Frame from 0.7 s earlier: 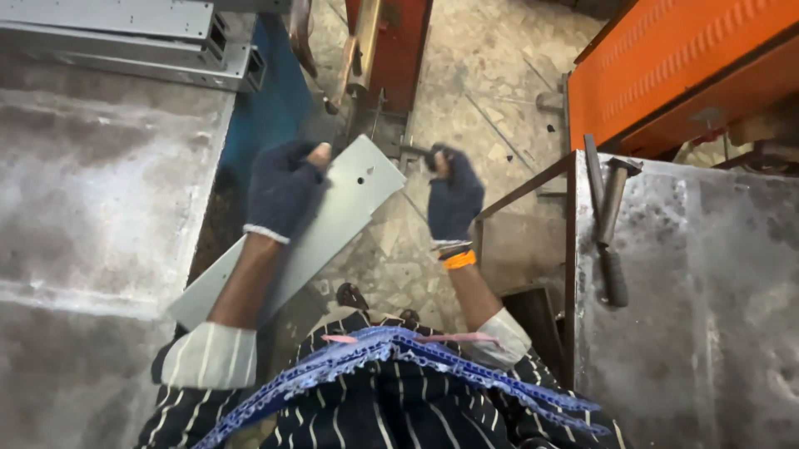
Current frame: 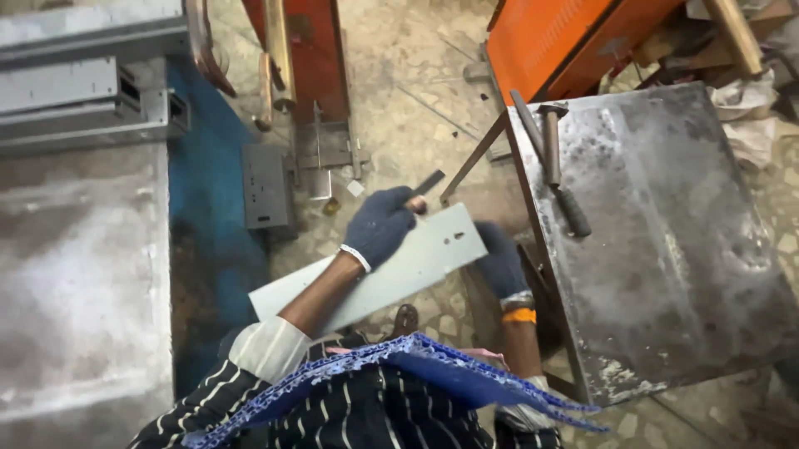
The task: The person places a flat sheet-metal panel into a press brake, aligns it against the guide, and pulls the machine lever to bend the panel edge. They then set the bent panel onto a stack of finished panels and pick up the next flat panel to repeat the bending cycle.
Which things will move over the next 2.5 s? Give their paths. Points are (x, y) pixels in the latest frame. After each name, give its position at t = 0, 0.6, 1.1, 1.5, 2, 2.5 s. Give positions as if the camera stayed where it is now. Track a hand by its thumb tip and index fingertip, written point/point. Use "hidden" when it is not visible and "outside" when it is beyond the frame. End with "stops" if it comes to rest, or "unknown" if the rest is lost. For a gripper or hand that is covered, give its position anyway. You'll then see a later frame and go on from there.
grey sheet-metal frame: (381, 274) (436, 261) (595, 292) (721, 248) (743, 198) (752, 188)
small flat metal strip: (427, 185) (513, 184) (488, 135) (559, 135) (613, 148) (573, 140)
left hand: (415, 200)/(413, 205) (491, 196)/(481, 209) (478, 146)/(481, 151) (554, 143)/(556, 157) (602, 158)/(603, 171) (567, 148)/(568, 161)
right hand: (471, 247)/(466, 234) (510, 309)/(514, 297) (600, 260)/(650, 273) (722, 177)/(782, 181) (733, 137)/(778, 107) (774, 129)/(795, 110)

